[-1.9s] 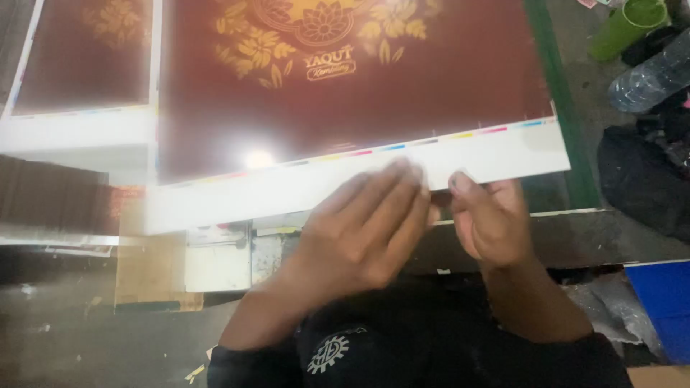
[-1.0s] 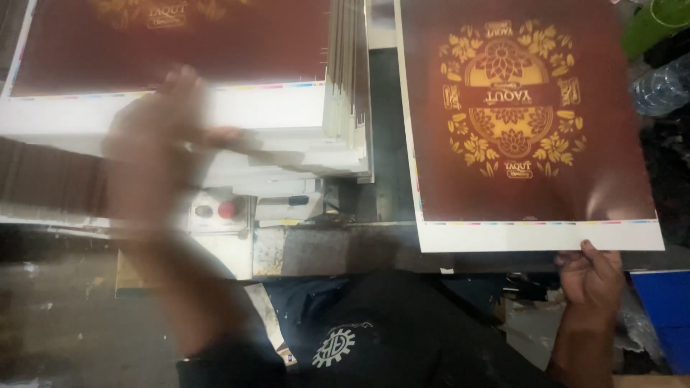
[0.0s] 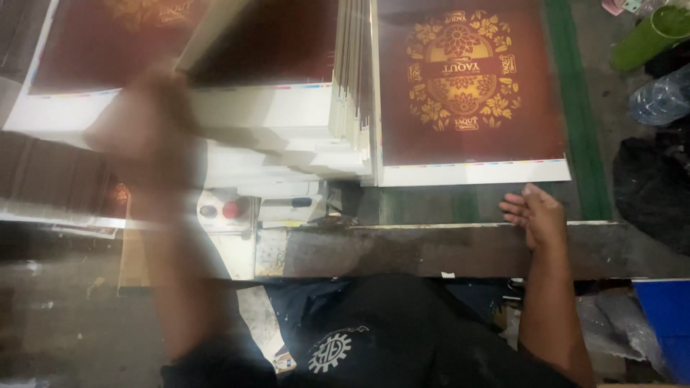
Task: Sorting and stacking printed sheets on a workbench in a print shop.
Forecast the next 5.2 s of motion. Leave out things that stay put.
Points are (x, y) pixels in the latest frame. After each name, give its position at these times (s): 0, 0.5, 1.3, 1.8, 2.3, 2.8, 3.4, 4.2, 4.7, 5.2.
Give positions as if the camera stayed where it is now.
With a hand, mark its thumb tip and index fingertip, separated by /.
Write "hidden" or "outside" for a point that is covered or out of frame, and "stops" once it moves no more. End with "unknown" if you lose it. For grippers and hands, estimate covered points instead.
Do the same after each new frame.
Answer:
maroon and gold printed sheet: (135, 22) (346, 51) (482, 79) (495, 128) (467, 95) (468, 60) hidden hidden hidden hidden
maroon and gold printed sheet: (270, 43) (270, 43) (270, 43) (270, 43) (185, 28) (163, 5) (379, 32) (519, 106) (484, 108) (466, 69)
maroon and gold printed sheet: hidden hidden hidden hidden hidden (268, 37) (268, 37) (268, 37) (150, 3) outside
left hand: (169, 83)/(176, 84) (447, 180)/(430, 165) (241, 151)/(206, 93) (198, 123)/(198, 109) (199, 127)/(190, 123) (99, 72)/(112, 68) (468, 210)/(457, 174) (215, 143)/(210, 132) (164, 87)/(165, 82) (179, 91)/(171, 85)
right hand: (528, 190)/(523, 185) (486, 206)/(474, 160) (565, 225)/(567, 214) (582, 250)/(582, 240) (546, 192)/(546, 183) (530, 202)/(531, 191) (493, 172)/(482, 142) (589, 248)/(595, 236) (550, 221)/(555, 205) (524, 176)/(526, 173)

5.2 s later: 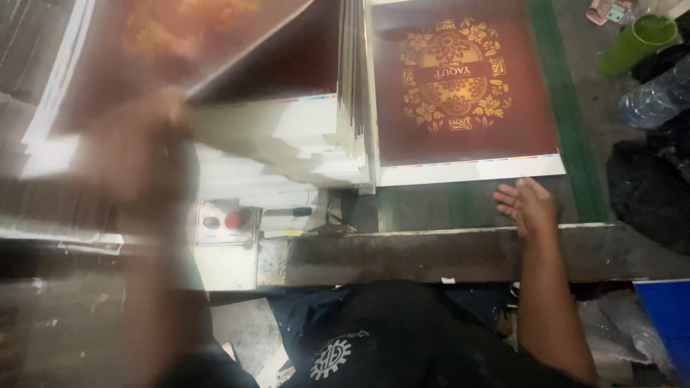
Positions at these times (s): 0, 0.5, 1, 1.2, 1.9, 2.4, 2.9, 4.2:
maroon and gold printed sheet: (172, 27) (352, 54) (435, 75) (480, 75) (479, 127) (455, 83) (511, 68) hidden
maroon and gold printed sheet: (291, 65) (291, 65) (291, 65) (291, 65) (174, 56) (169, 54) (293, 79) (504, 128)
left hand: (176, 114)/(168, 108) (426, 178)/(410, 163) (285, 201)/(262, 179) (242, 150)/(193, 97) (166, 112)/(180, 113) (186, 114)/(199, 112) (396, 169)/(371, 153) (208, 130)/(202, 129)
right hand: (519, 182)/(522, 178) (480, 198)/(469, 159) (525, 195)/(523, 180) (550, 225)/(549, 223) (554, 239)/(554, 228) (524, 176)/(520, 172) (482, 180)/(476, 156) (584, 256)/(587, 251)

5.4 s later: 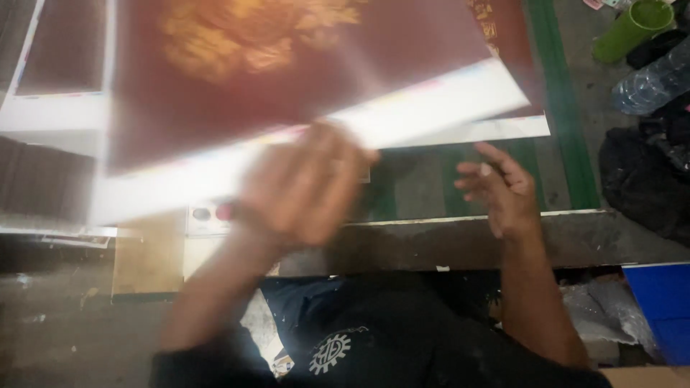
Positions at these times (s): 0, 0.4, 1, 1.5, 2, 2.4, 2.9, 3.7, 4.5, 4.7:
maroon and gold printed sheet: (280, 54) (345, 66) (491, 75) (474, 121) (444, 76) (480, 54) hidden hidden hidden hidden
maroon and gold printed sheet: (63, 38) (63, 38) (63, 38) (141, 32) (78, 32) (236, 43) hidden (486, 115) (447, 84) (443, 72)
maroon and gold printed sheet: hidden hidden hidden (246, 47) (246, 47) (246, 47) (246, 47) (246, 47) (101, 29) (124, 23)
left hand: (367, 150)/(343, 138) (428, 242)/(414, 202) (198, 146)/(165, 94) (149, 89)/(138, 75) (132, 57)/(134, 76) (313, 146)/(289, 130) (420, 244)/(399, 206) (183, 122)/(175, 113) (127, 74)/(131, 80) (159, 88)/(159, 85)
right hand: (483, 168)/(479, 148) (475, 153)/(462, 130) (559, 227)/(562, 219) (551, 237)/(552, 231) (511, 164)/(507, 159) (508, 169)/(509, 152) (471, 166)/(456, 148) (567, 240)/(573, 225) (517, 171)/(514, 167) (516, 193)/(517, 184)

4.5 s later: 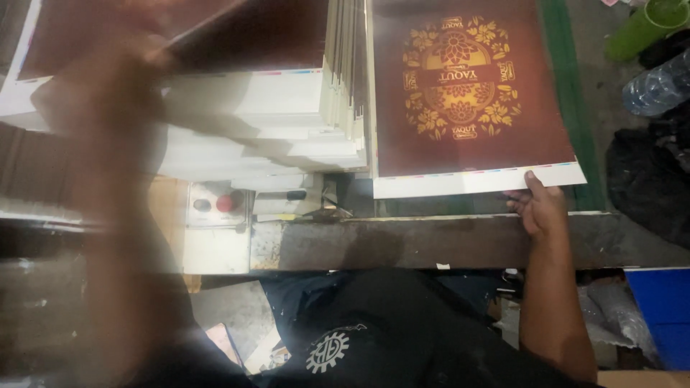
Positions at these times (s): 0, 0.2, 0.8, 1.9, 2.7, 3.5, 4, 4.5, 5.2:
maroon and gold printed sheet: (129, 22) (155, 15) (360, 48) (494, 136) (461, 76) hidden hidden hidden hidden
maroon and gold printed sheet: (264, 38) (264, 38) (264, 38) (176, 21) (161, 17) (363, 18) (452, 93) (503, 125) (469, 80)
maroon and gold printed sheet: hidden hidden hidden hidden hidden outside outside (190, 23) outside
left hand: (149, 66)/(153, 73) (182, 80)/(181, 78) (455, 207)/(437, 172) (177, 93)/(176, 77) (170, 95)/(172, 99) (446, 286)/(428, 239) (267, 148)/(200, 95) (204, 154)/(206, 144) (179, 149)/(189, 119)
right hand: (529, 174)/(527, 169) (527, 196)/(529, 187) (479, 154)/(471, 128) (570, 259)/(570, 252) (528, 201)/(526, 192) (502, 154)/(499, 120) (548, 228)/(552, 209) (568, 266)/(574, 257) (526, 174)/(527, 164)

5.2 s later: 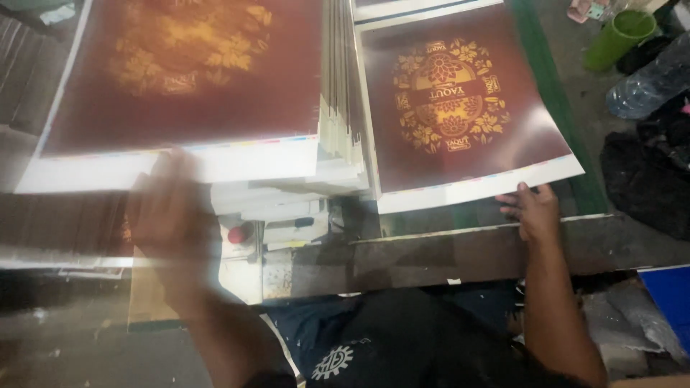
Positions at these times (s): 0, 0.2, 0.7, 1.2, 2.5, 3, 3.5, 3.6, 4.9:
maroon and gold printed sheet: (453, 99) (450, 87) (501, 36) hidden hidden hidden hidden hidden hidden
maroon and gold printed sheet: (189, 54) (193, 50) (309, 56) (396, 50) (449, 107) (449, 77) hidden hidden hidden
maroon and gold printed sheet: hidden hidden (103, 50) (103, 50) (182, 54) (221, 47) (369, 72) (371, 68) (449, 114)
left hand: (182, 186)/(191, 159) (177, 182)/(180, 161) (389, 192)/(373, 185) (310, 260)/(287, 238) (207, 150)/(201, 137) (264, 127)/(259, 132) (442, 252)/(423, 218) (423, 278)/(401, 240) (200, 143)/(198, 139)
right hand: (520, 183)/(520, 174) (518, 167)/(512, 169) (453, 205)/(440, 176) (516, 185)/(511, 168) (514, 186)/(512, 178) (482, 192)/(478, 179) (477, 184)/(462, 175) (493, 183)/(483, 170) (528, 203)/(527, 192)

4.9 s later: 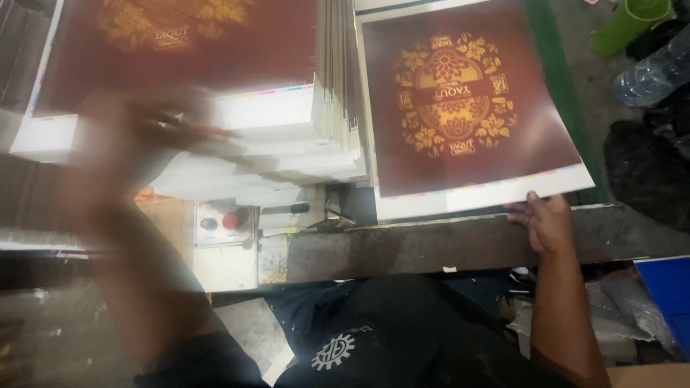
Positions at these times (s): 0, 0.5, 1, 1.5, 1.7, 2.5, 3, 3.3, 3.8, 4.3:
maroon and gold printed sheet: (455, 99) (450, 58) hidden hidden hidden hidden hidden hidden hidden hidden
maroon and gold printed sheet: (178, 27) (152, 17) (348, 34) (436, 72) (489, 99) (453, 101) (447, 69) (447, 69) hidden hidden
maroon and gold printed sheet: hidden (183, 31) (183, 31) (183, 31) (183, 31) (159, 30) (202, 27) (313, 51) (389, 72) (505, 115)
left hand: (197, 126)/(196, 122) (216, 101)/(210, 98) (442, 210)/(448, 166) (263, 178)/(231, 127) (239, 170)/(213, 111) (175, 85)/(176, 85) (229, 100)/(222, 113) (423, 174)/(402, 159) (266, 207)/(237, 176) (216, 145)/(208, 133)
right hand: (530, 193)/(529, 182) (499, 183)/(497, 171) (472, 164)/(454, 150) (528, 206)/(524, 199) (565, 237)/(567, 234) (526, 191)/(525, 182) (508, 191)/(510, 177) (472, 187)/(457, 157) (514, 181)/(505, 167) (588, 243)/(592, 230)

